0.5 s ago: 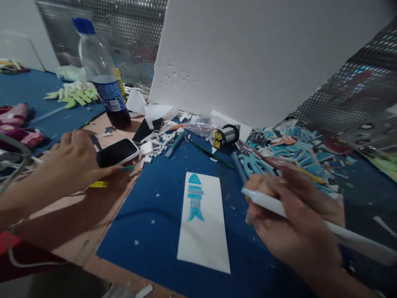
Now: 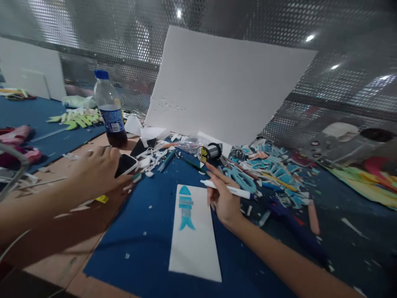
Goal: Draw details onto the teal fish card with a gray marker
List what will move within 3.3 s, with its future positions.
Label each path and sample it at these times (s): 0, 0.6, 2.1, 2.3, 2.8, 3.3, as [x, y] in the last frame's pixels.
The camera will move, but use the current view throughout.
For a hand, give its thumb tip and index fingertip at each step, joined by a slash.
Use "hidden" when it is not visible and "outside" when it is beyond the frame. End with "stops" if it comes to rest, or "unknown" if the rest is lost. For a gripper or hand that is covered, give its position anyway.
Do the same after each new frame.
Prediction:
white marker with blue tip: [226, 190] [213, 187] [202, 220] [204, 224] [208, 195] [176, 167]
left hand: [137, 169]/[127, 161] [176, 194]/[176, 186] [171, 220]/[176, 216] [170, 222]/[176, 216] [176, 199]/[177, 200] [174, 176]/[166, 165]
right hand: [209, 171]/[202, 165] [214, 176]/[196, 185] unknown

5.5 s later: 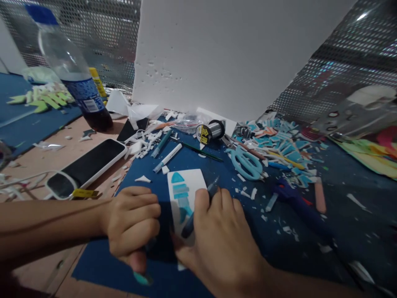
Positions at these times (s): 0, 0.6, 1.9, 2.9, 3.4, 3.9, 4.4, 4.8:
white card with teal fish: [188, 211] [220, 210] [204, 186] [200, 209] [196, 231] stops
gray marker: [200, 209] [250, 185] [261, 175] [228, 172] [229, 183] [224, 174] [227, 176] [230, 174]
left hand: [144, 267]/[149, 230] [181, 224]/[175, 200] [171, 194]/[167, 180] [179, 243]/[176, 191] outside/[183, 194] outside/[185, 204] [175, 294]/[184, 205] [177, 292]/[179, 217]
right hand: [180, 228]/[195, 209] [221, 200]/[231, 178] [228, 153]/[231, 162] [215, 163]/[212, 156] [209, 169]/[209, 165] [196, 158]/[209, 174] [195, 163]/[219, 183] [201, 158]/[219, 179]

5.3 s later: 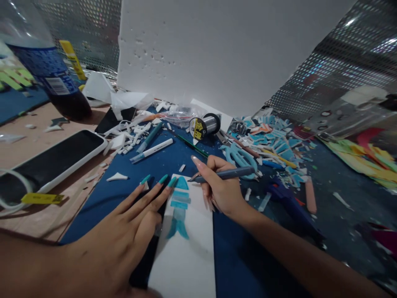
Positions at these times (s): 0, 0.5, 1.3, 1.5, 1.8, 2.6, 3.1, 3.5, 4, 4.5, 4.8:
left hand: outside/[167, 224] outside/[173, 205] outside/[166, 219] outside/[170, 216] outside/[170, 212] outside/[172, 209] outside/[172, 208] outside/[170, 211] outside/[173, 206] outside/[169, 213] outside/[168, 217]
right hand: [192, 157]/[212, 181] [191, 160]/[213, 183] [190, 168]/[215, 184] [192, 169]/[215, 184] [192, 169]/[215, 184] [191, 171]/[215, 183] [190, 170]/[212, 184] [189, 172]/[214, 184] [191, 170]/[213, 185] [191, 172]/[213, 185] [193, 169]/[216, 185]

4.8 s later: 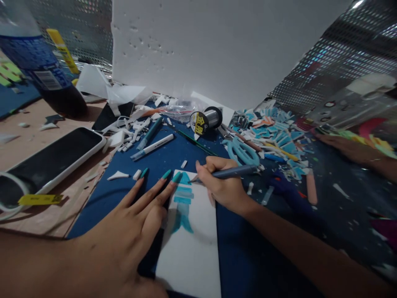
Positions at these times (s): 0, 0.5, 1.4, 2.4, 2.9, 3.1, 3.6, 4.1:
white card with teal fish: [190, 234] [190, 234] [190, 234] [190, 234] [190, 234] [190, 234] [208, 236] [197, 195]
gray marker: [226, 173] [249, 170] [188, 231] [203, 141] [208, 143] stops
left hand: [166, 292]/[171, 213] [146, 189]/[158, 189] [143, 221]/[158, 228] [147, 169]/[144, 160] [152, 159]/[154, 147] [153, 164]/[159, 153] [167, 226]/[179, 183] [156, 185]/[150, 169]
right hand: [196, 165]/[220, 180] [224, 152]/[218, 159] [199, 250]/[214, 240] [212, 146]/[208, 134] [214, 152]/[218, 154] [216, 169]/[221, 169] [191, 190]/[210, 189] [199, 227]/[196, 166]

